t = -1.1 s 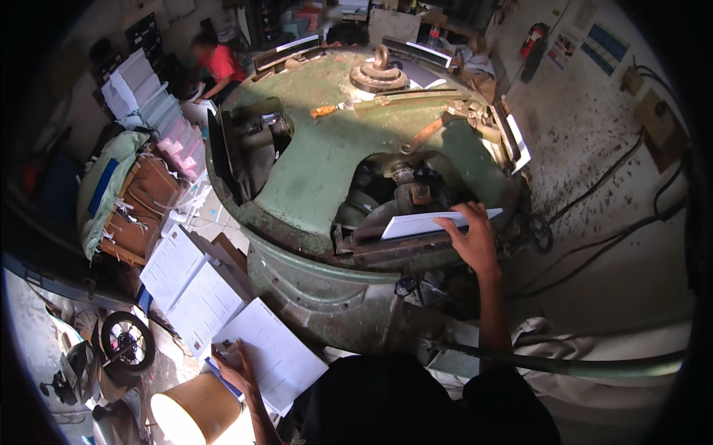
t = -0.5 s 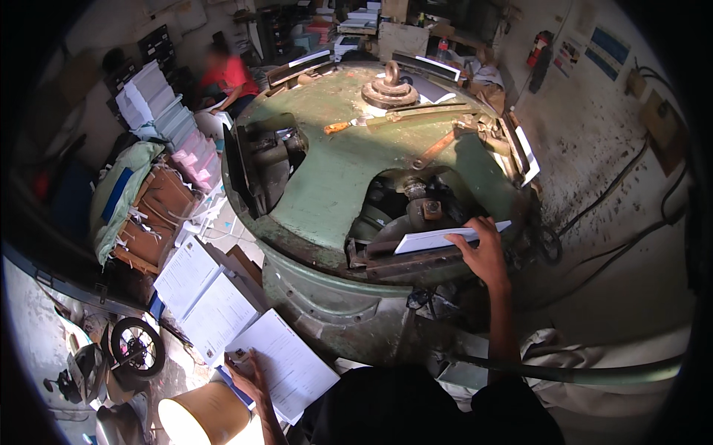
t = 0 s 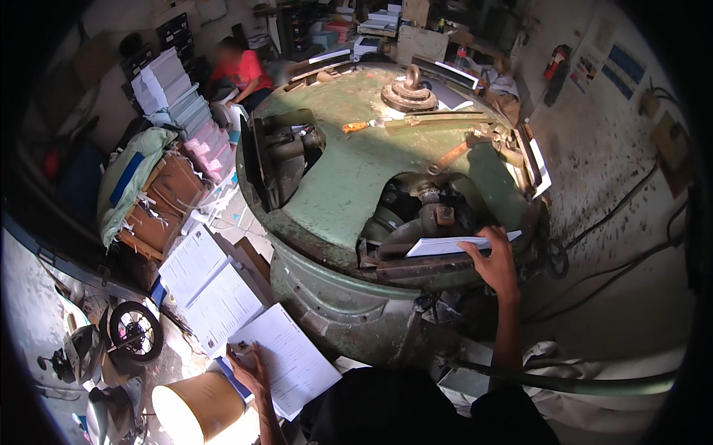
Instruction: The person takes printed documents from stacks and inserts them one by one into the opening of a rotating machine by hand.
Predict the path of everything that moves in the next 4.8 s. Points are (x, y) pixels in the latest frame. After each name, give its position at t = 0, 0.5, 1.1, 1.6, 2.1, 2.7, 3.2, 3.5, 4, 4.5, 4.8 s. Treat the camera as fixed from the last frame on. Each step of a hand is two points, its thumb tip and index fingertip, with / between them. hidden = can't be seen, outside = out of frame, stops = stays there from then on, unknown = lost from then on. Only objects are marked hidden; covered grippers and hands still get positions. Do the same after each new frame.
white printed document: (459, 244) (460, 245) (468, 243) (475, 244) (469, 259) (531, 204) stops
white printed document: (286, 359) (286, 359) (286, 359) (286, 360) (289, 354) (409, 284) (444, 235) (454, 238) (447, 230) (425, 233) (436, 238)
left hand: (254, 346)/(227, 343) (257, 347)/(229, 344) (255, 347)/(228, 343) (253, 346)/(227, 343) (248, 342)/(249, 338) (344, 303)/(345, 282) outside outside (280, 321)/(233, 291) (278, 352)/(224, 352) (277, 351)/(229, 354)
right hand: (464, 244)/(480, 243) (464, 245)/(480, 241) (476, 243)/(489, 240) (492, 239)/(501, 234) (484, 245)/(489, 234) (453, 267)/(444, 243) (487, 233)/(490, 221) (492, 229)/(497, 214) (478, 222)/(480, 209) (452, 228)/(457, 222) (459, 236)/(465, 229)

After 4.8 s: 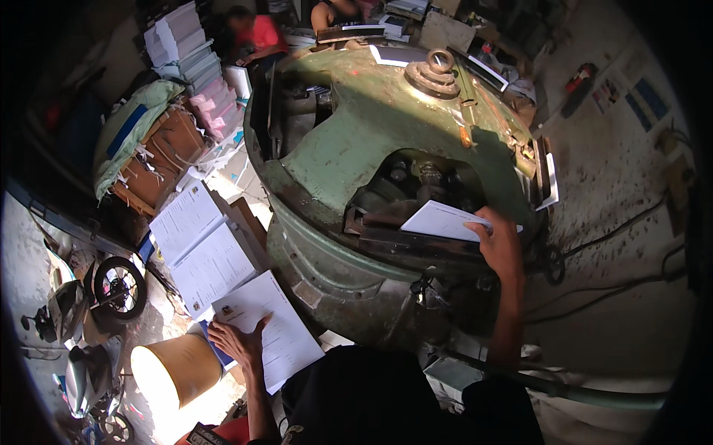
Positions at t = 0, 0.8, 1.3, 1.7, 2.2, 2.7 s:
white printed document: (448, 222) (477, 237) (466, 244) (506, 233) hidden hidden
white printed document: (270, 329) (272, 331) (288, 323) (326, 267) (436, 234) (488, 228)
left hand: (265, 318)/(215, 318) (244, 313)/(213, 311) (237, 307)/(232, 306) (283, 255)/(276, 248) (282, 275)/(261, 268) (179, 248)/(170, 265)
right hand: (470, 224)/(476, 219) (487, 238)/(493, 231) (487, 231)/(489, 223) (423, 283)/(414, 230) (482, 231)/(483, 226) (530, 233)/(530, 228)

